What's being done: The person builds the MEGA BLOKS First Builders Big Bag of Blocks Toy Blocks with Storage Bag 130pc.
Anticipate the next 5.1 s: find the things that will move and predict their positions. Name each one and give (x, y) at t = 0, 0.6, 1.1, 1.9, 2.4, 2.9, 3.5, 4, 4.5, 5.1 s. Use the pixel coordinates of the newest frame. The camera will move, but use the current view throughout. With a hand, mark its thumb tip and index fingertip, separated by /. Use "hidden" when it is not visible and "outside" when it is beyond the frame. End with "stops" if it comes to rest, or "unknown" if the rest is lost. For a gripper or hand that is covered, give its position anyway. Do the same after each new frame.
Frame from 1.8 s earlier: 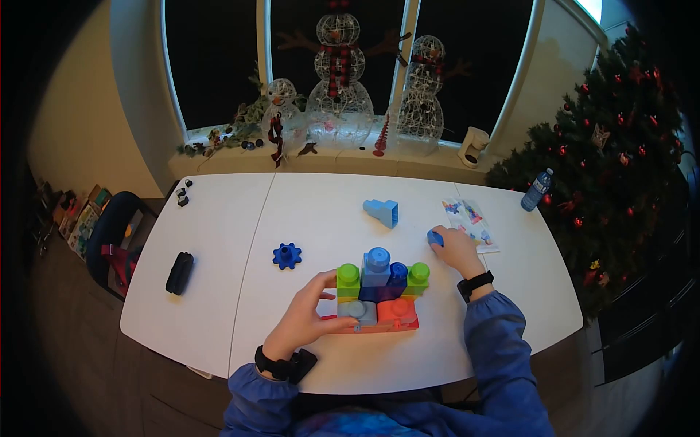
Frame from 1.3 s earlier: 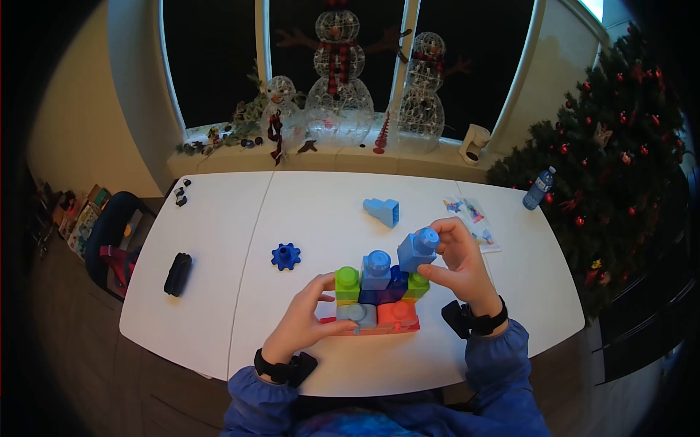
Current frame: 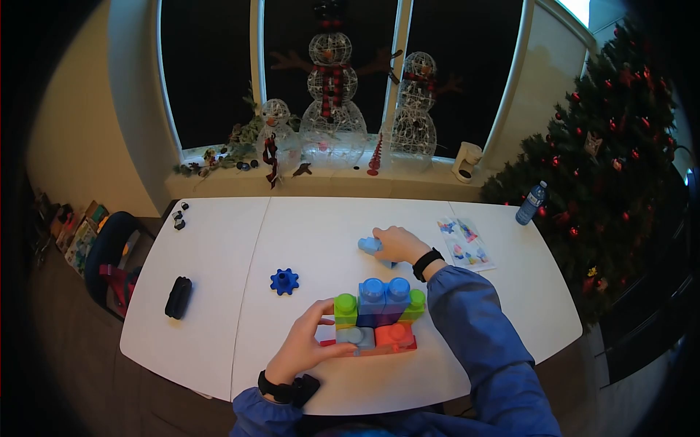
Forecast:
multicolored block structure on red base: (374, 324) (374, 326) (372, 327) (374, 326) (374, 325) (374, 325) (374, 325) (374, 316) (375, 300) (375, 301)
medium blue single-stud block: (398, 295) (396, 293) (393, 302) (394, 302) (393, 303) (395, 303) (395, 300) (394, 296) (392, 280) (391, 281)
light blue curved block: (383, 250) (408, 238) (385, 279) (383, 276) (383, 277) (385, 276) (382, 274) (384, 270) (381, 255) (380, 257)
light blue single-stud block: (367, 245) (367, 245) (367, 245) (367, 245) (377, 223) (384, 207) (397, 255) (394, 239) (389, 224) (386, 225)
dark blue gear piece: (284, 281) (284, 281) (284, 281) (284, 281) (284, 281) (284, 281) (284, 281) (284, 281) (284, 281) (291, 295)
left hand: (356, 348)/(342, 300) (355, 347)/(341, 300) (354, 347)/(341, 299) (354, 345)/(343, 300) (353, 345)/(342, 300) (353, 345)/(343, 300) (353, 345)/(342, 299) (354, 340)/(342, 293) (289, 280)/(281, 263) (289, 303)/(281, 287)
right hand: (377, 256)/(376, 240) (403, 242)/(406, 210) (380, 289)/(383, 249) (405, 275)/(388, 232) (368, 272)/(350, 252) (381, 226)/(380, 185) (394, 283)/(395, 239) (411, 304)/(412, 267) (402, 292)/(404, 264) (400, 293)/(404, 265)

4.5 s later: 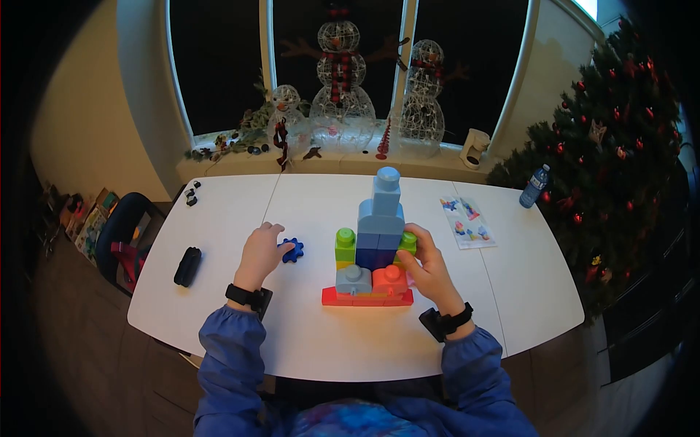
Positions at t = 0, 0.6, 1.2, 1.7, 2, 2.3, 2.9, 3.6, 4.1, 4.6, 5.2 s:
multicolored block structure on red base: (373, 261) (373, 262) (373, 261) (373, 261) (373, 261) (373, 261) (374, 262) (374, 260) (374, 260) (373, 260) (374, 238)
medium blue single-stud block: (389, 241) (388, 243) (389, 243) (388, 243) (388, 243) (389, 243) (389, 244) (391, 245) (391, 245) (391, 245) (389, 222)
light blue curved block: (380, 220) (379, 222) (381, 223) (380, 222) (380, 223) (381, 223) (381, 225) (383, 225) (383, 225) (383, 226) (381, 202)
light blue single-stud block: (386, 188) (384, 189) (388, 189) (387, 189) (388, 188) (388, 189) (388, 191) (394, 191) (395, 192) (394, 191) (385, 170)
dark blue gear piece: (291, 250) (295, 261) (348, 307) (351, 298) (351, 295) (353, 291) (354, 293) (354, 294) (353, 294) (354, 294) (353, 268)
pink gear piece: hidden hidden hidden hidden hidden hidden (417, 270) (391, 300) (387, 296) (389, 292) (391, 270)
left hand: (294, 245)/(286, 231) (293, 268)/(286, 253) (342, 327)/(332, 304) (351, 314)/(344, 289) (351, 312)/(326, 245) (354, 309)/(339, 234) (356, 276)/(363, 246) (362, 275)/(368, 257) (362, 276)/(369, 256) (358, 273)/(366, 238) (357, 282)/(339, 214)
right hand: (398, 253)/(400, 226) (397, 255)/(401, 228) (398, 255)/(402, 228) (397, 255)/(400, 229) (398, 256)/(401, 229) (398, 255)/(400, 228) (412, 273)/(415, 263) (393, 312)/(399, 305) (388, 307)/(391, 304) (390, 311)/(398, 298) (392, 283)/(407, 222)

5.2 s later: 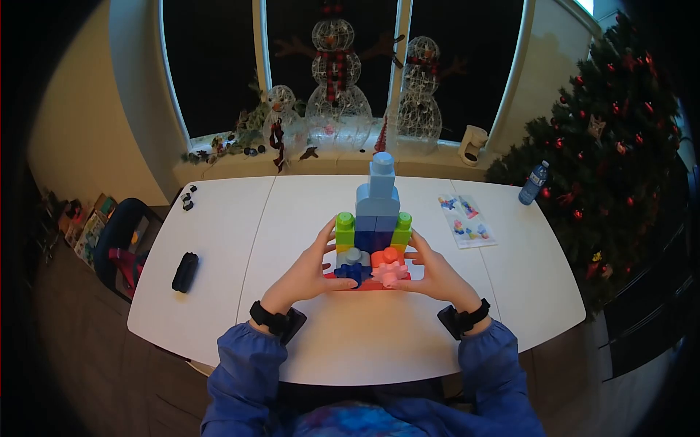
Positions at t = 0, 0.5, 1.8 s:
multicolored block structure on red base: (372, 241) (371, 224) (370, 223)
medium blue single-stud block: (386, 224) (383, 205) (383, 206)
light blue curved block: (377, 204) (375, 186) (375, 186)
light blue single-stud block: (382, 172) (379, 156) (379, 157)
dark blue gear piece: (351, 272) (351, 253) (352, 254)
pink gear piece: (389, 273) (387, 253) (388, 254)
left hand: (355, 287)/(336, 217) (354, 267)/(337, 204) (98, 355)/(77, 347)
right hand: (390, 287)/(404, 224) (388, 267)/(401, 211) (625, 323)/(637, 310)

